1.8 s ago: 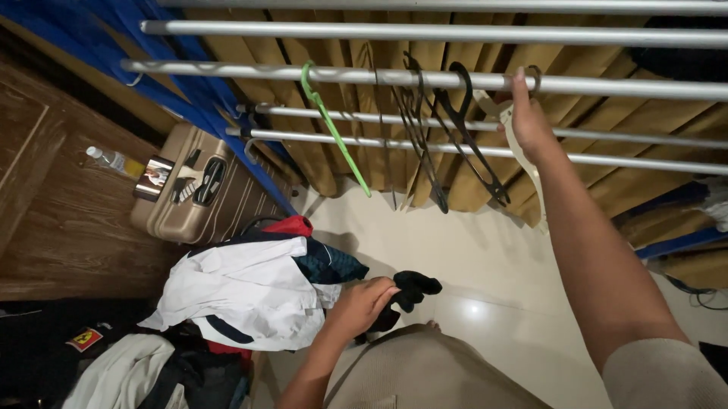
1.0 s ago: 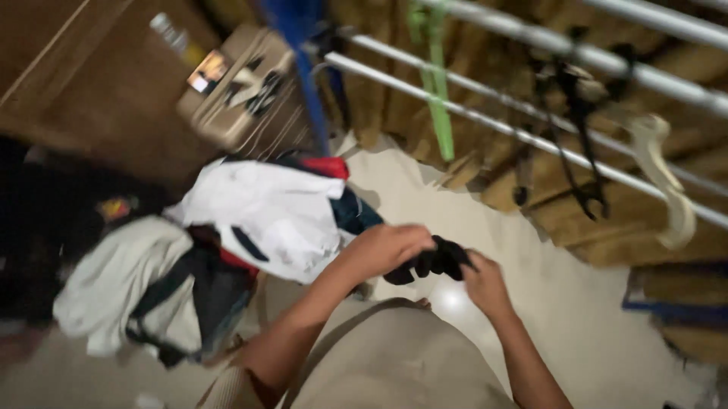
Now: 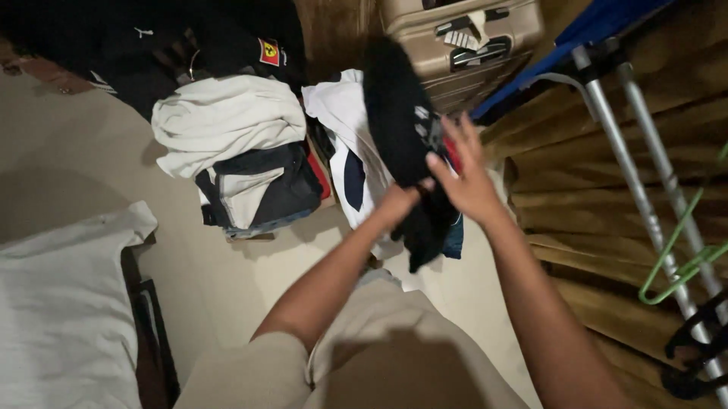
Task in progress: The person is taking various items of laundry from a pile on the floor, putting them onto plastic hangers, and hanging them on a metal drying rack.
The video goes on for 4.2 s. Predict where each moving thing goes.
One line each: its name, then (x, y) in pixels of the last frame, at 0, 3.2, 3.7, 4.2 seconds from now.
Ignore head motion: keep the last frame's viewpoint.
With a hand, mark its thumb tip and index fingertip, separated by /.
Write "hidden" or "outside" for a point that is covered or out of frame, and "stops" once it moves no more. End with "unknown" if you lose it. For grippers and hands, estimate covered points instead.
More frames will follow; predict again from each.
black T-shirt: (409, 148) (389, 176) stops

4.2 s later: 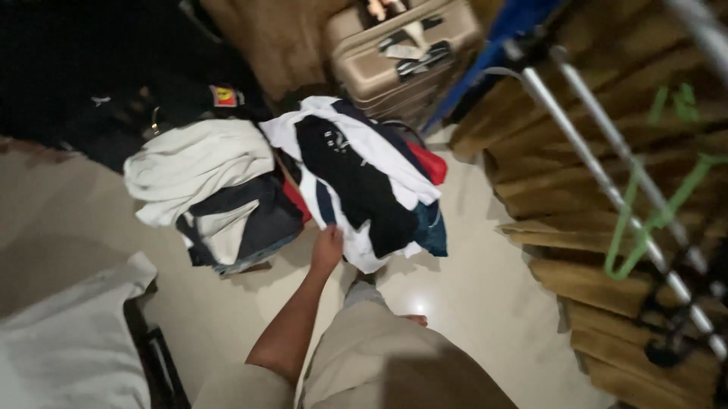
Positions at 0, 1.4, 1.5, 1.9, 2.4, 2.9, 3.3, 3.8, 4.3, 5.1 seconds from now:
black T-shirt: (358, 184) (430, 244) (454, 263) (528, 353) (545, 403) outside outside (515, 347) (565, 395) outside
left hand: (339, 230)/(339, 239) (415, 248)/(411, 225) (442, 267)/(453, 223) (543, 341)/(577, 358) outside/(560, 402) outside outside (572, 371)/(572, 370) outside outside

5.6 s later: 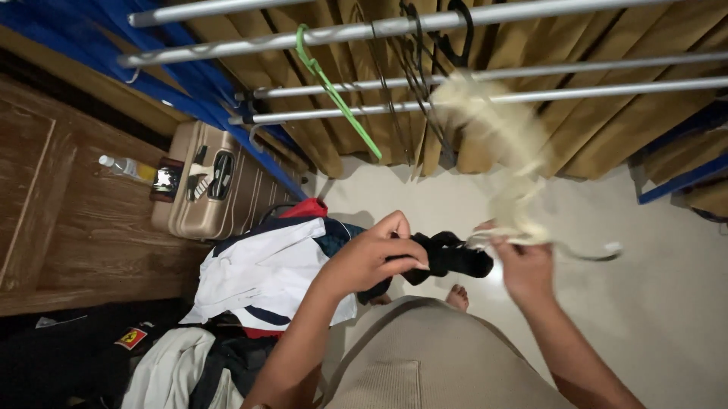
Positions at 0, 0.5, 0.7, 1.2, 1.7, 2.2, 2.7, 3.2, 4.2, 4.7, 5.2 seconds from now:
black T-shirt: (441, 258) (450, 273) (440, 273) (451, 230) (455, 243) (452, 233) (445, 235) (426, 246) (404, 258) (419, 266) (418, 259)
cream plastic hanger: (518, 210) (510, 209) (513, 199) (556, 181) (554, 192) (592, 177) (566, 188) (587, 191) (430, 224) (460, 217) (452, 251)
left hand: (421, 259)/(427, 262) (442, 254)/(450, 257) (448, 256)/(456, 261) (451, 243)/(458, 227) (459, 228)/(462, 225) (430, 229)/(441, 229) (463, 228)/(469, 230) (420, 242)/(424, 229) (381, 226)/(400, 225) (417, 231)/(432, 233) (368, 241)/(383, 245)
right hand: (490, 240)/(503, 227) (468, 235)/(482, 221) (474, 218)/(484, 211) (515, 193)/(527, 184) (509, 200)/(524, 186) (548, 184)/(554, 176) (522, 192)/(533, 182) (541, 203)/(547, 199) (436, 243)/(441, 234) (434, 254)/(439, 250) (494, 270)/(486, 268)

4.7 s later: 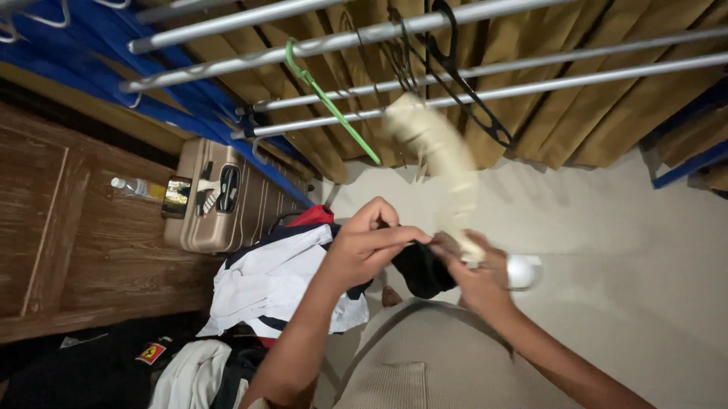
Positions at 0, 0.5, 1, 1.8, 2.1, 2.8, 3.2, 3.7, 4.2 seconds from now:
black T-shirt: (421, 267) (419, 260) (452, 260) (527, 276) (592, 276) (664, 140) (626, 120) (590, 101) (607, 103)
cream plastic hanger: (457, 216) (448, 250) (459, 264) (572, 246) (644, 214) (725, 16) (674, 24) (652, 30) hidden
left hand: (409, 233)/(424, 234) (364, 246)/(378, 249) (396, 257)/(411, 259) (497, 237)/(473, 228) (552, 215)/(545, 181) outside outside (586, 138)/(605, 117) (324, 296)/(325, 294)
right hand: (434, 254)/(439, 249) (497, 267)/(489, 265) (505, 277)/(515, 283) (567, 298)/(581, 262) (684, 289)/(668, 273) (707, 82)/(700, 88) (670, 70)/(666, 70) (686, 91)/outside (494, 283)/(493, 279)

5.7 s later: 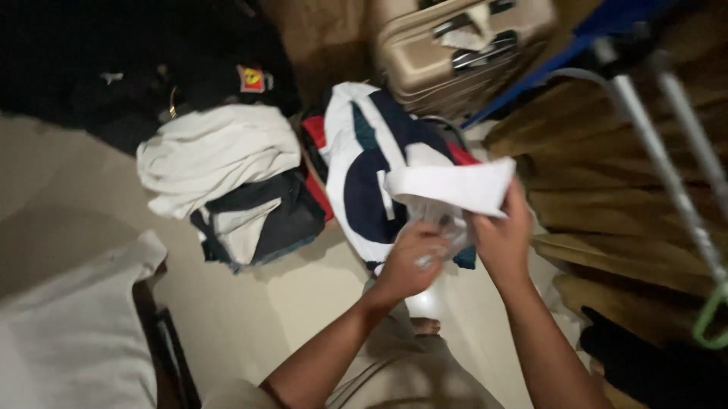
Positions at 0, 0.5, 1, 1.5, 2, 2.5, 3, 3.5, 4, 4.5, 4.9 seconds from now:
white collared shirt: (446, 199) (620, 405) outside outside (550, 389) (576, 360) outside outside outside outside outside
left hand: (446, 254)/(446, 239) (609, 371)/(610, 368) outside outside/(594, 403) (588, 388)/(578, 361) (645, 362)/(605, 333) outside outside outside outside outside
right hand: (470, 208)/(499, 166) outside/(614, 408) outside outside outside outside outside outside outside outside outside

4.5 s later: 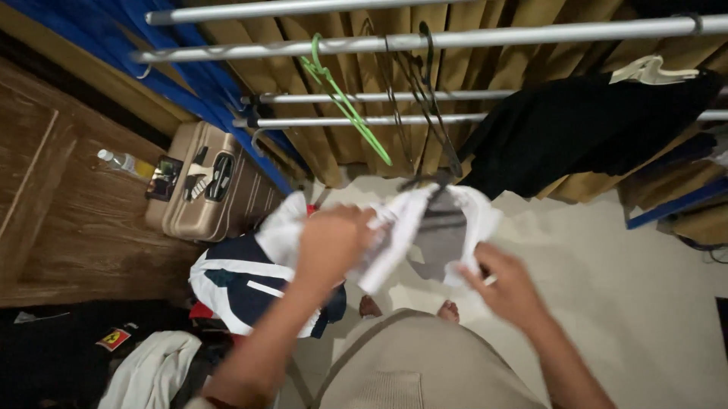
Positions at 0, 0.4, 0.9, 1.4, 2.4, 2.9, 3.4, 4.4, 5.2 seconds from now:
white collared shirt: (404, 233) (452, 256) (505, 284) (608, 293) (529, 130) (521, 134) (568, 134) stops
black plastic hanger: (438, 212) (456, 243) (554, 282) (668, 269) (543, 85) (546, 81) hidden hidden hidden
navy, white and teal jacket: (253, 284) (253, 284) (253, 284) (253, 284) (253, 284) (253, 284) (253, 284) (227, 286) (259, 277)
left hand: (373, 232)/(368, 223) (414, 257)/(392, 260) (442, 259)/(424, 250) (470, 237)/(446, 235) (480, 208)/(464, 194) (414, 268)/(413, 263) (352, 322)/(356, 328) (266, 296)/(259, 293) (231, 315)/(241, 306)
right hand: (457, 268)/(476, 276) (508, 307)/(518, 304) (600, 309)/(596, 306) (727, 335)/(720, 313) (581, 111)/(586, 125) (588, 151)/(610, 163) (548, 275)/(546, 277) (239, 290)/(234, 270) (311, 276)/(303, 274)

